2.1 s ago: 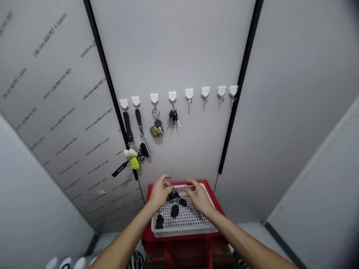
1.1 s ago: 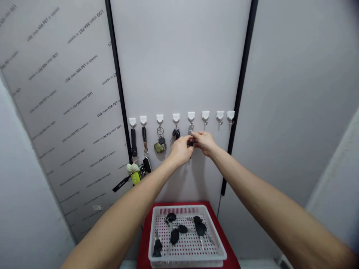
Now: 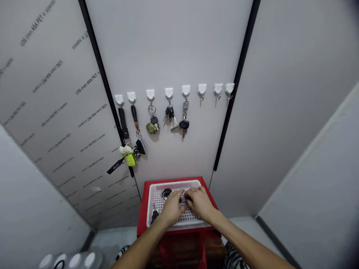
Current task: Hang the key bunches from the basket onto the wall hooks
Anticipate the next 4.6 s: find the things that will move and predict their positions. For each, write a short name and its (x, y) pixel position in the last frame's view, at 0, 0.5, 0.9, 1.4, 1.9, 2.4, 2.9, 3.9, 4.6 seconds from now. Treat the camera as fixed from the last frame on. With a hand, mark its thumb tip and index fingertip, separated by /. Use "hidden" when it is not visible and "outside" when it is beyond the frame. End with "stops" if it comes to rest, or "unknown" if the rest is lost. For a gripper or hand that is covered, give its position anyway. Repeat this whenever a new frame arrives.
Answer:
large bunch of black-headed keys: (185, 198) (181, 193) (181, 194) (181, 190) (192, 152) (202, 103) (200, 112) stops
bunch of oval black-headed keys: (170, 205) (170, 205) (170, 205) (170, 205) (170, 205) (170, 205) (170, 205) (171, 206) (195, 156)
left hand: (184, 207)/(185, 191) (179, 194)/(181, 192) (176, 195)/(179, 189) (184, 195)/(184, 185) (187, 156)/(190, 149) (199, 113)/(200, 103) (180, 173)/(183, 165) (161, 208)/(167, 207) (191, 167)/(194, 155)
right hand: (189, 201)/(184, 199) (188, 194)/(183, 191) (184, 190)/(185, 192) (184, 185)/(187, 190) (197, 145)/(199, 148) (205, 93)/(208, 96) (201, 135)/(198, 131) (179, 207)/(174, 208) (195, 148)/(196, 150)

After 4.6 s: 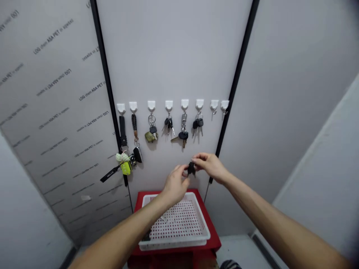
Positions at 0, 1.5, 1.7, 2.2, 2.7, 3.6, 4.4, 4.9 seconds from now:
black strap keychain with neon yellow tag: (123, 155) (123, 155) (123, 155) (123, 155) (123, 155) (123, 155) (123, 155) (133, 153)
bunch of oval black-headed keys: (191, 168) (212, 124) stops
black keys on metal ring clip: hidden (169, 209) (170, 207) (172, 196) (205, 148) (221, 128) stops
left hand: (187, 179)/(191, 167) (161, 211)/(165, 211) (166, 208)/(170, 209) (175, 186)/(175, 188) (197, 166)/(197, 162) (164, 168)/(163, 163) (142, 142)/(127, 123) (136, 137)/(130, 131)
right hand: (192, 160)/(193, 161) (176, 211)/(170, 206) (175, 210)/(168, 203) (177, 189)/(176, 189) (210, 139)/(210, 142) (197, 154)/(193, 155) (163, 144)/(167, 125) (147, 129)/(149, 131)

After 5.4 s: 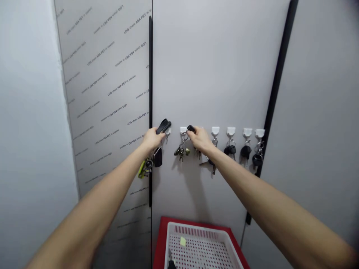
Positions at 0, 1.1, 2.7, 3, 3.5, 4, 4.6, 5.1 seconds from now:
black strap keychain with neon yellow tag: (147, 159) (192, 245) (177, 261) stops
braided strap keychain with black fob: (159, 146) (198, 239) (199, 247) (199, 247) hidden hidden hidden hidden
key bunch with olive green charm: (183, 146) (188, 145) (197, 249) stops
small bunch of black-headed keys: hidden hidden (200, 148) (204, 138) hidden hidden hidden hidden
black keys with silver carabiner: (213, 161) (213, 161) (218, 155) (214, 138) (211, 228) hidden hidden hidden
large bunch of black-headed keys: (230, 151) (230, 151) (230, 151) (230, 151) (230, 151) (231, 156) (232, 162) hidden
bunch of oval black-headed keys: (245, 152) (245, 152) (245, 152) (245, 152) (245, 152) (244, 151) (235, 160) hidden
left hand: (165, 135)/(163, 135) (200, 221)/(197, 221) (198, 150)/(202, 153) (205, 134)/(205, 141) (207, 222)/(206, 230) unknown
right hand: (188, 131)/(188, 135) (187, 130)/(187, 130) (220, 149)/(217, 152) (218, 131)/(214, 134) (214, 211)/(210, 214) (250, 149)/(251, 147) (243, 160)/(235, 157) (261, 160)/(263, 153)

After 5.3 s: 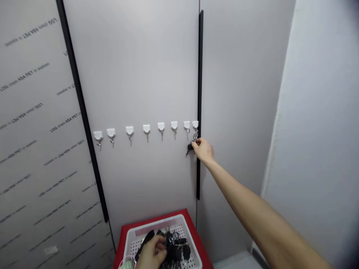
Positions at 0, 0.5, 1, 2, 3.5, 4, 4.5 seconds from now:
black strap keychain with neon yellow tag: (129, 264) (129, 264) (129, 264) (129, 264) (133, 259) (141, 244) (122, 225)
black keys on metal ring clip: (192, 145) (201, 136) (178, 188) hidden hidden hidden hidden
left hand: (165, 253)/(167, 244) (159, 259)/(164, 249) (157, 249)/(159, 241) (132, 176)/(136, 199) (135, 237)/(136, 242) (135, 230)/(138, 229) (125, 187)/(128, 186)
right hand: (194, 142)/(195, 142) (199, 133)/(195, 134) (178, 180)/(174, 180) (154, 172)/(156, 193) (141, 237)/(140, 244) (143, 225)/(141, 225) (121, 205)/(125, 197)

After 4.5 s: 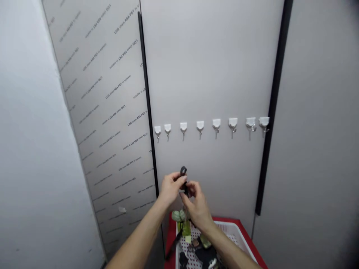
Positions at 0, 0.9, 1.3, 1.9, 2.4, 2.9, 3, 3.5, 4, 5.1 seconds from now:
black strap keychain with neon yellow tag: (183, 211) (164, 175) (160, 171) stops
key bunch with olive green charm: (205, 241) (205, 241) (205, 241) (206, 237) (203, 234) (196, 219) (194, 218) (189, 213) (187, 183) (168, 151)
left hand: (186, 178)/(187, 178) (162, 142)/(162, 147) (166, 186)/(165, 181) (205, 242)/(204, 228) (197, 231)/(199, 227) (191, 212)/(193, 209) (189, 210)/(190, 207) (180, 203)/(180, 200) (183, 167)/(185, 167) (170, 165)/(171, 161)
right hand: (183, 194)/(185, 187) (158, 154)/(160, 151) (185, 191)/(183, 188) (214, 246)/(210, 232) (216, 245)/(210, 233) (206, 228)/(200, 222) (202, 227)/(197, 224) (195, 217)/(195, 225) (184, 165)/(183, 169) (186, 163)/(183, 161)

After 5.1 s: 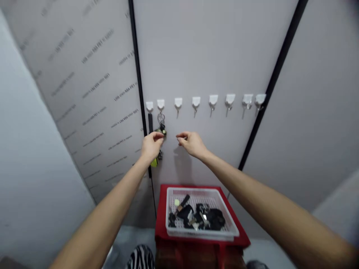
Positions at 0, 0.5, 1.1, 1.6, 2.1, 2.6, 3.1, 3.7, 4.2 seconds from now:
braided strap keychain with black fob: (183, 207) (183, 207) (183, 201) (183, 198) (188, 187) (180, 139) (175, 133) stops
black keys with silver carabiner: hidden hidden hidden hidden hidden hidden hidden (199, 211) (200, 203)
left hand: (162, 141)/(164, 139) (187, 215)/(190, 209) (182, 210)/(184, 204) (185, 198)/(187, 199) (192, 172)/(193, 169) (180, 116)/(180, 115) (180, 158)/(181, 152) (188, 212)/(188, 210) (186, 204)/(188, 202)
right hand: (179, 140)/(176, 138) (205, 215)/(202, 211) (189, 215)/(189, 209) (193, 204)/(189, 198) (190, 167)/(188, 167) (179, 111)/(178, 115) (191, 148)/(189, 147) (208, 212)/(204, 207) (207, 198)/(206, 200)

